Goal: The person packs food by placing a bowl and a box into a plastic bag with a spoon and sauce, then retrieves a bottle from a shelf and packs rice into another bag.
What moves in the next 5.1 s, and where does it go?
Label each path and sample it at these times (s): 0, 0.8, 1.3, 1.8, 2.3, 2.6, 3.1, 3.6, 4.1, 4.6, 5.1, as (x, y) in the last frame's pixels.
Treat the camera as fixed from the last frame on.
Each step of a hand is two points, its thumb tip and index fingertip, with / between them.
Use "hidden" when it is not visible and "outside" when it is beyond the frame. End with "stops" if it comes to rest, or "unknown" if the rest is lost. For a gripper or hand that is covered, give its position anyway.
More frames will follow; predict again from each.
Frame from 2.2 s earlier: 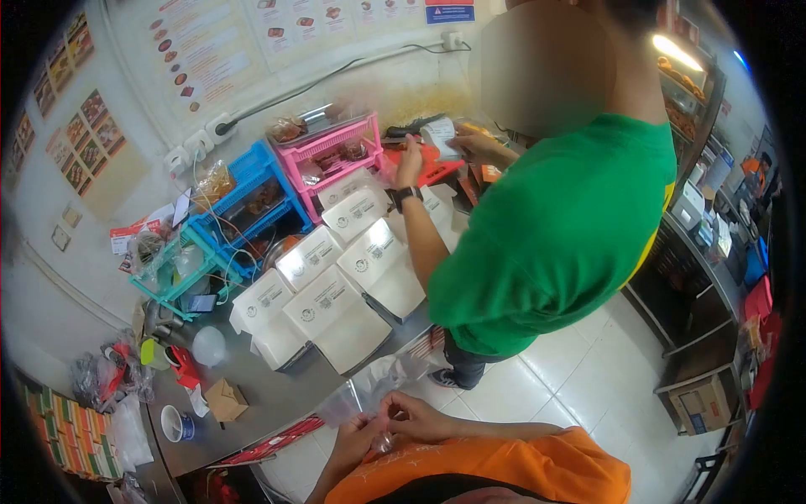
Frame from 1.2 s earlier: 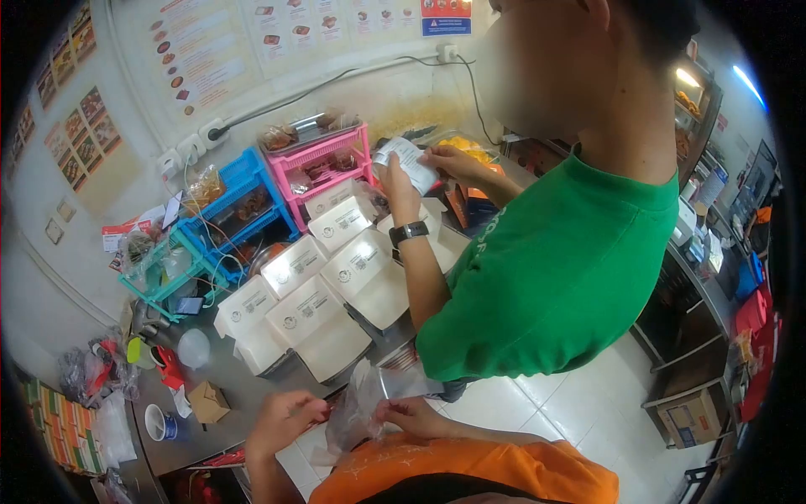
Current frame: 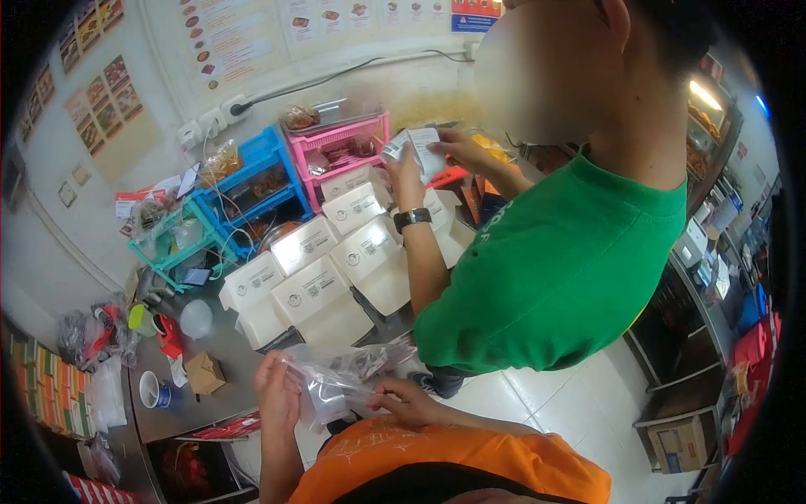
clear plastic bag: (335, 378) (344, 380) (343, 379) (346, 378) (348, 379) (352, 384) (361, 391) (368, 400) (327, 398) (332, 413) (284, 416)
left hand: (282, 357)/(286, 357) (289, 353)/(292, 353) (291, 351)/(295, 351) (295, 351)/(299, 353) (302, 355)/(304, 358) (321, 360)/(323, 364) (308, 368)/(315, 370) (291, 429)/(258, 420) (258, 386)/(248, 379) (299, 412)/(297, 406) (263, 417)/(272, 423)
right hand: (375, 401)/(374, 404) (382, 396)/(382, 399) (385, 394)/(384, 396) (388, 391)/(388, 396) (389, 392)/(387, 396) (381, 398)/(376, 397) (404, 378)/(398, 375) (447, 369)/(440, 371) (407, 418)/(407, 419) (368, 397)/(361, 383) (298, 404)/(293, 398)

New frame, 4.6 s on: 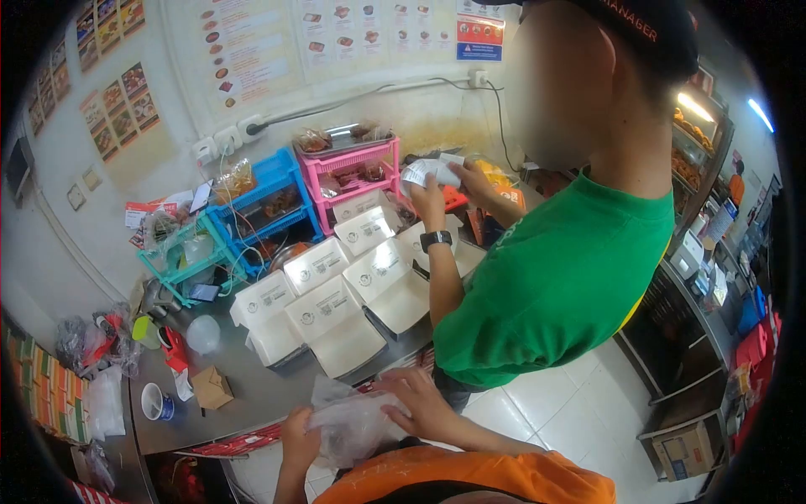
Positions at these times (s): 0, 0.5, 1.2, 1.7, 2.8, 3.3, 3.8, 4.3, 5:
clear plastic bag: (351, 423) (302, 429) (171, 480) (106, 451) (115, 395) (130, 411) (111, 394) (130, 400) (125, 400)
blue paper bowl: (157, 403) (157, 403) (157, 403) (148, 403) (133, 396) (133, 396) (156, 401) (119, 403) (135, 406)
left hand: (315, 424)/(314, 419) (280, 430)/(289, 436) (150, 498)/(156, 501) (88, 468)/(100, 466) (100, 405)/(98, 407) (86, 396)/(100, 398) (82, 389)/(95, 387) (102, 388)/(120, 389) (95, 396)/(110, 390)
right hand: (390, 406)/(384, 392) (314, 417)/(309, 412) (178, 475)/(176, 466) (119, 392)/(122, 395) (105, 368)/(102, 357) (135, 410)/(140, 407) (159, 392)/(165, 392) (118, 385)/(126, 388) (137, 395)/(145, 397)

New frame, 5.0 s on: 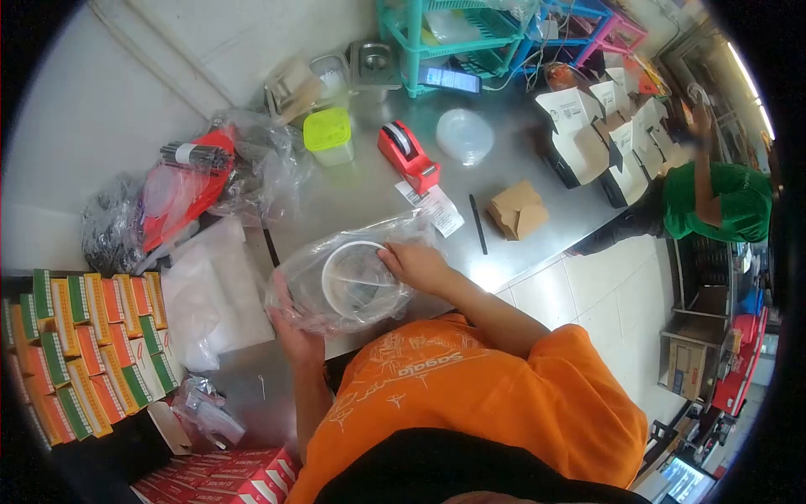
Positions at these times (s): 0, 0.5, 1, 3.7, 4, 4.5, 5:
clear plastic bag: (340, 277) (350, 274) (380, 252) (397, 229) stops
blue paper bowl: (361, 281) (352, 271) (368, 263) stops
small brown paper box: (518, 210) (518, 210) (516, 209) (358, 256) stops
left hand: (266, 307)/(288, 273) (276, 292)/(295, 268) (340, 257)/(343, 247) unknown
right hand: (382, 255)/(393, 253) (374, 255)/(383, 248) (505, 227)/(538, 188) unknown

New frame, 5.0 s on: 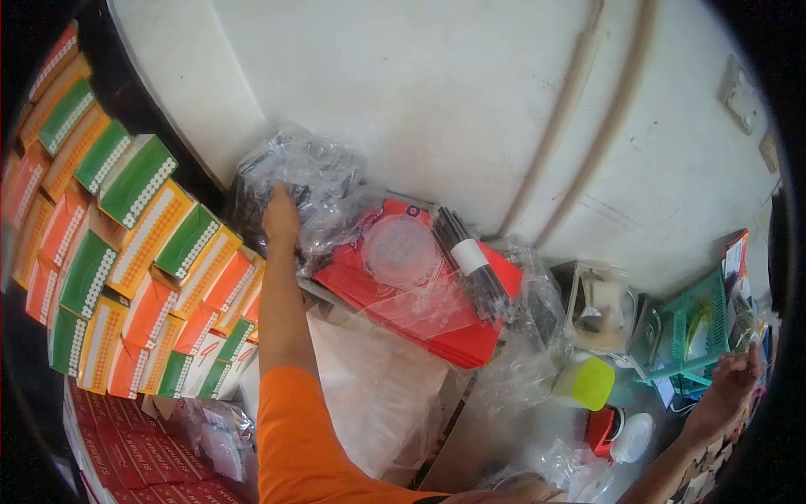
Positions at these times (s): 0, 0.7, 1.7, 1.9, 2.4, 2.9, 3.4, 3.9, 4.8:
clear plastic bag: (552, 476) (552, 476) (552, 476) (552, 476) (537, 482) (490, 498) outside outside outside
left hand: (291, 202)/(285, 196) (295, 210)/(294, 207) outside outside outside outside outside outside outside

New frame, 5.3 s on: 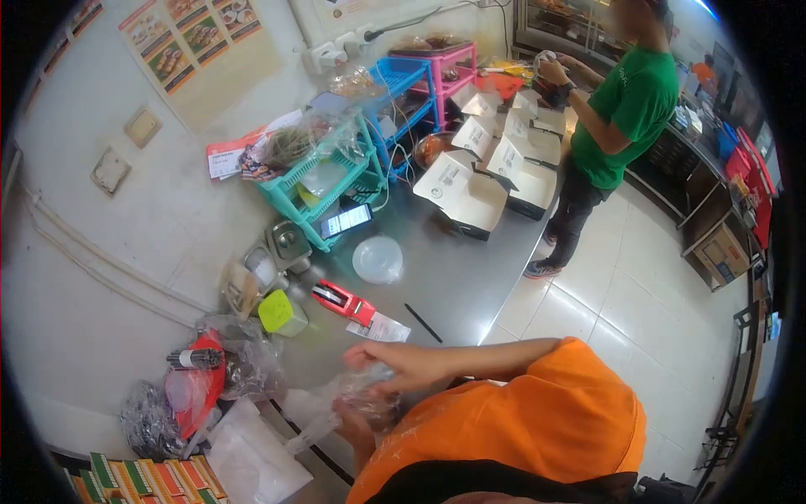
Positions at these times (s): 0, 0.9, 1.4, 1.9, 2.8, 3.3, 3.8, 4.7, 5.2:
clear plastic bag: (346, 403) (330, 402) (255, 442) (278, 465) (382, 414) (379, 406) (407, 412) (353, 378) (364, 412)
blue paper bowl: hidden (346, 375) (329, 375) (312, 400) (372, 411) (371, 403) hidden hidden hidden
small brown paper box: hidden (330, 377) (268, 400) (281, 432) (346, 409) (365, 401) hidden hidden hidden
small white sauce packet: hidden hidden hidden hidden hidden (246, 245) (368, 387) hidden hidden
left hand: (343, 399)/(331, 392) (295, 386)/(297, 396) (157, 412)/(174, 402) (187, 412)/(199, 412) (350, 406)/(357, 407) (371, 401)/(367, 411) (378, 396)/(377, 394) (369, 388)/(367, 383) (378, 406)/(374, 405)
right hand: (376, 398)/(343, 361) (391, 340)/(387, 356) (377, 355)/(311, 346) (308, 361)/(288, 377) (264, 275)/(262, 272) (249, 251)/(253, 248) (375, 382)/(373, 380) (390, 411)/(382, 406) (382, 395)/(383, 396)

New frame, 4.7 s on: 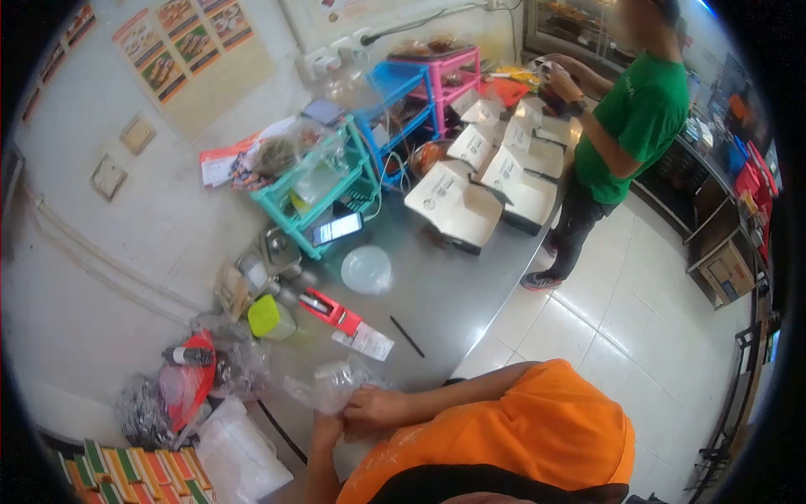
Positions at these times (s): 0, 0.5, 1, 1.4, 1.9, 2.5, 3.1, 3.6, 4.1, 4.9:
clear plastic bag: (334, 387) (338, 422) (341, 426) (344, 431) (364, 425) (507, 329) (501, 311) outside hidden hidden
blue paper bowl: hidden hidden hidden hidden hidden (492, 329) (496, 326) outside hidden hidden
small brown paper box: hidden hidden hidden hidden hidden (486, 327) (491, 322) outside hidden hidden
white paper receipt: (370, 341) (370, 341) (370, 341) (370, 341) (370, 341) (370, 341) (332, 396) outside outside hidden
left hand: (345, 400)/(344, 394) (353, 417)/(349, 416) (357, 424)/(351, 422) (360, 428)/(353, 428) (376, 428)/(369, 422) (353, 356)/(360, 366) (348, 417)/(345, 419) outside outside outside
right hand: (361, 424)/(353, 419) (355, 407)/(356, 408) (360, 419)/(356, 418) (364, 425)/(359, 425) (387, 424)/(384, 421) (499, 327)/(486, 308) (500, 310)/(490, 303) outside unknown

